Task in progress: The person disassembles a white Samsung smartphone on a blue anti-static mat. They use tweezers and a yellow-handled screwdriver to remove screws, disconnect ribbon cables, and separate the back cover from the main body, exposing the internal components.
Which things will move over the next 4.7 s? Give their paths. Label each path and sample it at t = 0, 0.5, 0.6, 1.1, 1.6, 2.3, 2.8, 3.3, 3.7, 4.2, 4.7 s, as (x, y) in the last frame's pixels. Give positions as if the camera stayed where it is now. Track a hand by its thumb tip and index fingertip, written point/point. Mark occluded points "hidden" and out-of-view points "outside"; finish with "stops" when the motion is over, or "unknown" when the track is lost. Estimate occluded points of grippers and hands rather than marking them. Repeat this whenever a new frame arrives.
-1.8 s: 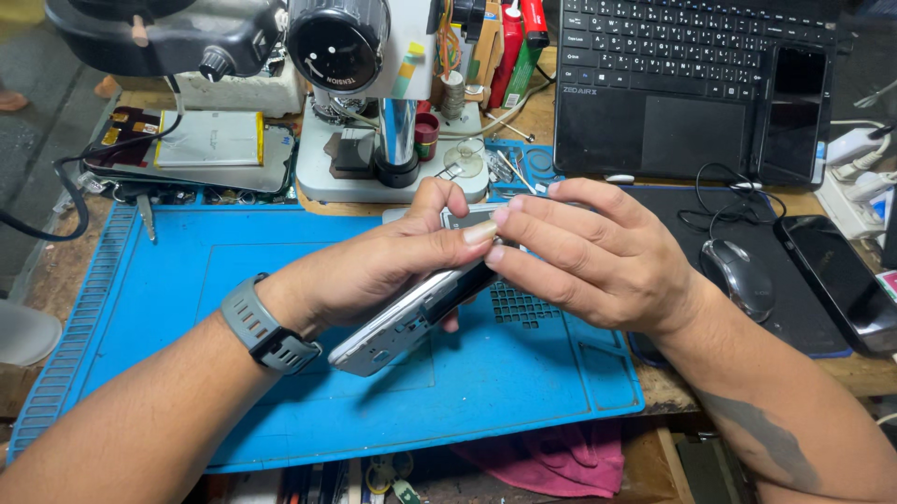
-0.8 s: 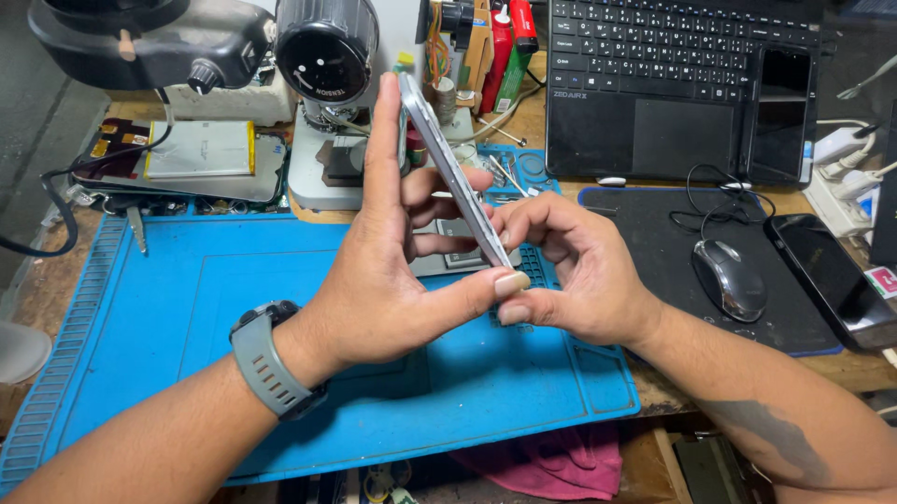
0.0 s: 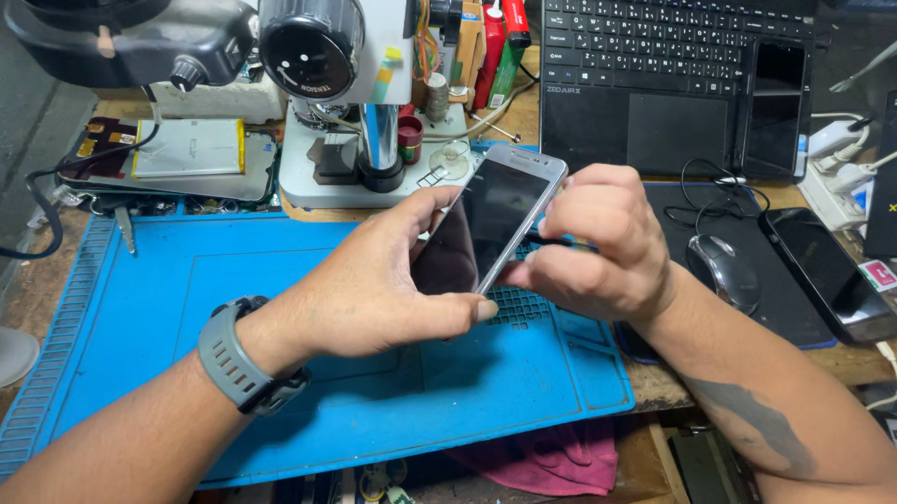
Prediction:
Samsung smartphone main body: (488, 224) (491, 237) (490, 237) (494, 236) (487, 246) (496, 251) (493, 259) (489, 261) (490, 260) (486, 266) (483, 266)
left hand: (485, 314)/(484, 199) (493, 330)/(477, 200) (496, 331)/(478, 198) (498, 330)/(480, 194) (489, 339)/(480, 204) (484, 334)/(494, 209) (481, 339)/(483, 224) (483, 339)/(486, 221) (472, 340)/(501, 230) (463, 342)/(498, 237) (465, 348)/(494, 231)
right hand: (496, 275)/(535, 257) (512, 275)/(522, 280) (513, 275)/(520, 283) (518, 276)/(517, 286) (514, 288)/(516, 295) (513, 258)/(546, 261) (526, 241)/(552, 255) (532, 246)/(540, 262) (525, 242)/(562, 238) (529, 230)/(570, 242) (534, 233)/(558, 248)

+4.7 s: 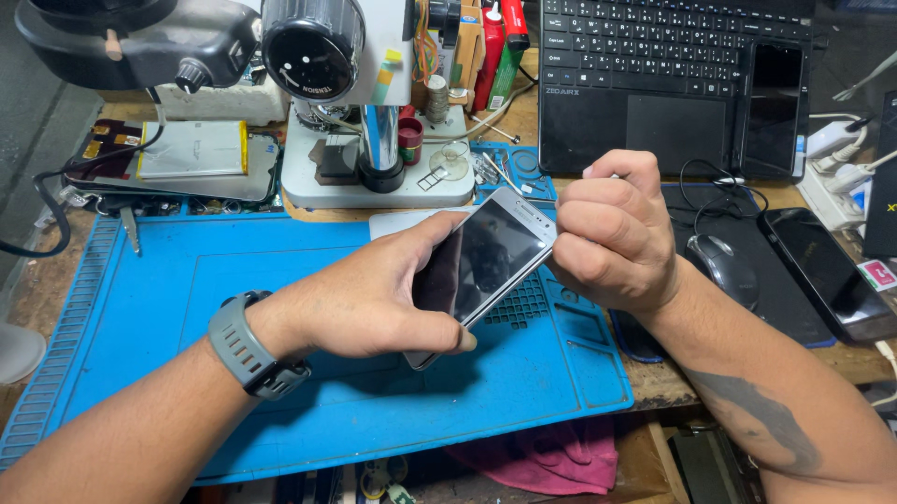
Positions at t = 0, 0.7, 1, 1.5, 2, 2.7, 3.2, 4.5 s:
Samsung smartphone main body: (484, 266) (467, 278) (459, 191) (434, 201) (419, 224) (417, 232) stops
curved metal tweezers: hidden hidden hidden (553, 202) (553, 202) (544, 203) (514, 218) (475, 259)
left hand: (465, 347)/(495, 231) (448, 274)/(504, 224) (350, 141)/(480, 237) (343, 154)/(454, 123) (361, 154)/(461, 139) (361, 144)/(469, 171) (364, 145)/(464, 172) (357, 144)/(460, 174)
right hand: (534, 233)/(558, 247) (522, 248)/(519, 206) (524, 212)/(506, 198) (491, 250)/(470, 259) (530, 198)/(540, 191) (550, 208)/(554, 200) (514, 231)/(509, 207) (480, 270)/(478, 249)

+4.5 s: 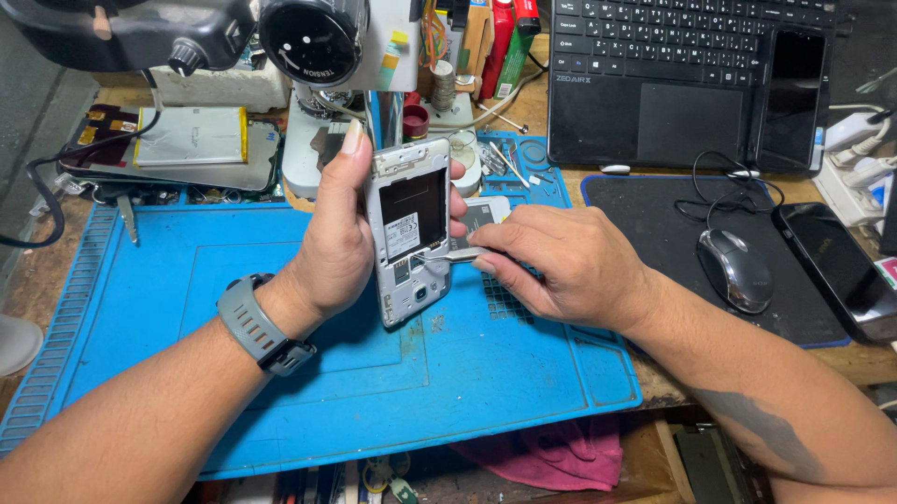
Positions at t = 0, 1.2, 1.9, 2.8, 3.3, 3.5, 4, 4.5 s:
Samsung smartphone main body: (413, 231) (414, 227) (445, 235) (476, 252) (440, 232) (424, 222) (386, 201) (378, 193)
white phone midframe housing: hidden hidden hidden (505, 299) (473, 260) (468, 265) (481, 304) (478, 306)
curved metal tweezers: (474, 253) (480, 249) (520, 259) stops
left hand: (353, 134)/(459, 165) (342, 138)/(456, 168) (415, 177)/(501, 182) (467, 231)/(515, 212) (405, 153)/(481, 169) (376, 140)/(465, 152) (313, 125)/(419, 118) (294, 140)/(405, 113)
right hand: (479, 265)/(477, 243) (478, 263)/(482, 247) (473, 244)/(526, 179) (493, 259)/(543, 235) (510, 225)/(509, 185) (522, 230)/(516, 202) (570, 312)/(544, 294) (563, 360)/(530, 309)

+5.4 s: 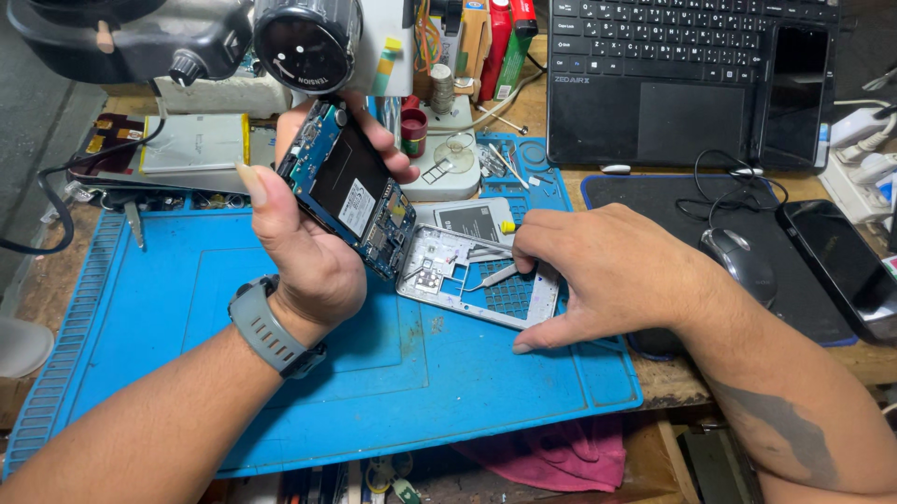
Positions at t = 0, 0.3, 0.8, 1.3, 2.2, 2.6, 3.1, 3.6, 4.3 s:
Samsung smartphone main body: (350, 192) (351, 192) (350, 191) (382, 206) (400, 227) (413, 235) (420, 243) (420, 309) (421, 339)
white phone midframe housing: (476, 277) (478, 274) (484, 242) (484, 213) (446, 227) stops
left hand: (246, 167)/(352, 116) (246, 168)/(356, 120) (250, 162)/(359, 122) (321, 159)/(401, 119) (310, 120)/(450, 182) (337, 131)/(456, 180) (365, 139)/(463, 187) (452, 312)/(503, 264) (444, 339)/(436, 289)
right hand: (523, 348)/(526, 264) (526, 333)/(523, 258) (534, 287)/(534, 217) (526, 256)/(517, 185) (502, 266)/(508, 206) (458, 301)/(460, 275) (460, 316)/(459, 289) (487, 302)/(479, 212) (495, 378)/(460, 276)

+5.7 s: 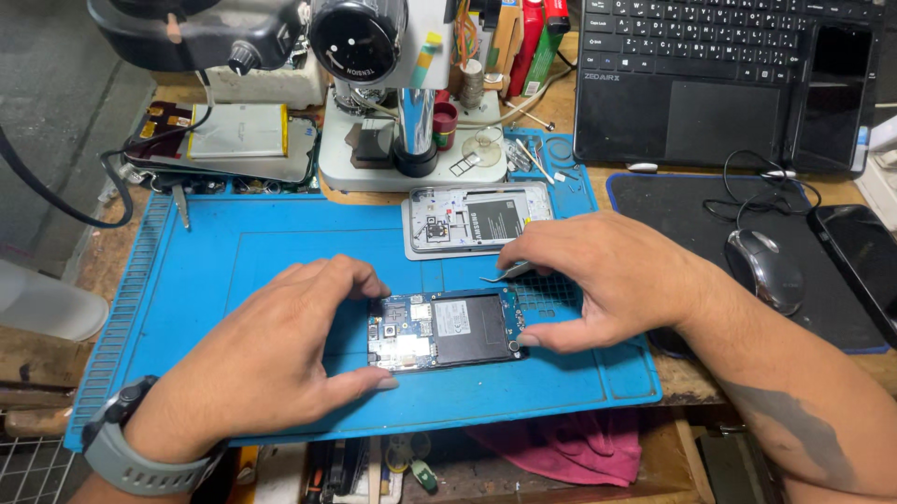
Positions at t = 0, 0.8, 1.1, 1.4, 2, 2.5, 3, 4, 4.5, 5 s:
Samsung smartphone main body: (444, 330) (455, 328) (455, 336) (454, 343) (452, 342) (454, 345) (463, 342) (446, 333) stops
curved metal tweezers: (521, 267) (527, 268) (527, 270) (544, 255) stops
left hand: (378, 383)/(368, 296) (394, 380)/(388, 285) (395, 396)/(385, 300) (387, 420)/(384, 293) (393, 407)/(369, 315) (396, 408)/(371, 320) (396, 409)/(381, 322) (403, 395)/(393, 311) stops
right hand: (531, 342)/(508, 266) (533, 279)/(534, 261) (538, 274)/(533, 257) (510, 339)/(504, 311) (495, 335)/(498, 306) (473, 371)/(471, 335) outside (446, 384)/(451, 365) stops

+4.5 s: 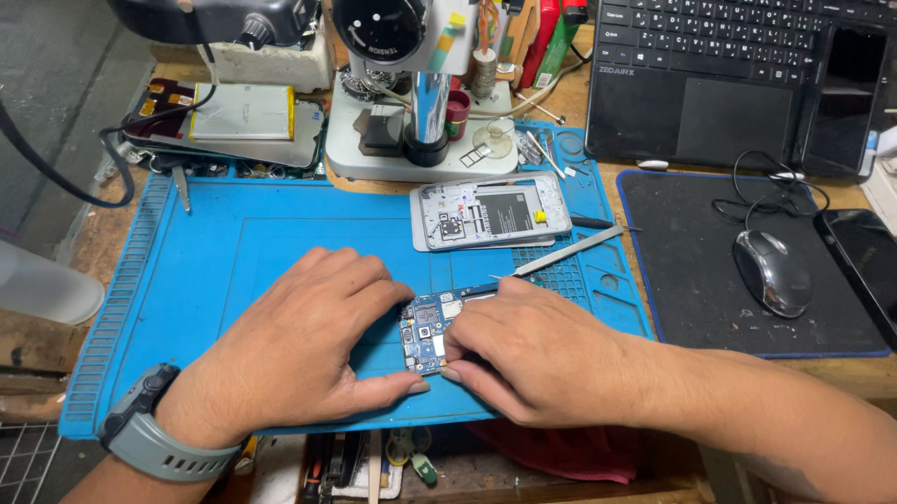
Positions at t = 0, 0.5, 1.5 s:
Samsung smartphone main body: (451, 325) (453, 323) (471, 328)
right hand: (456, 379)/(467, 358) (450, 377)/(467, 362) (507, 340)/(473, 321)

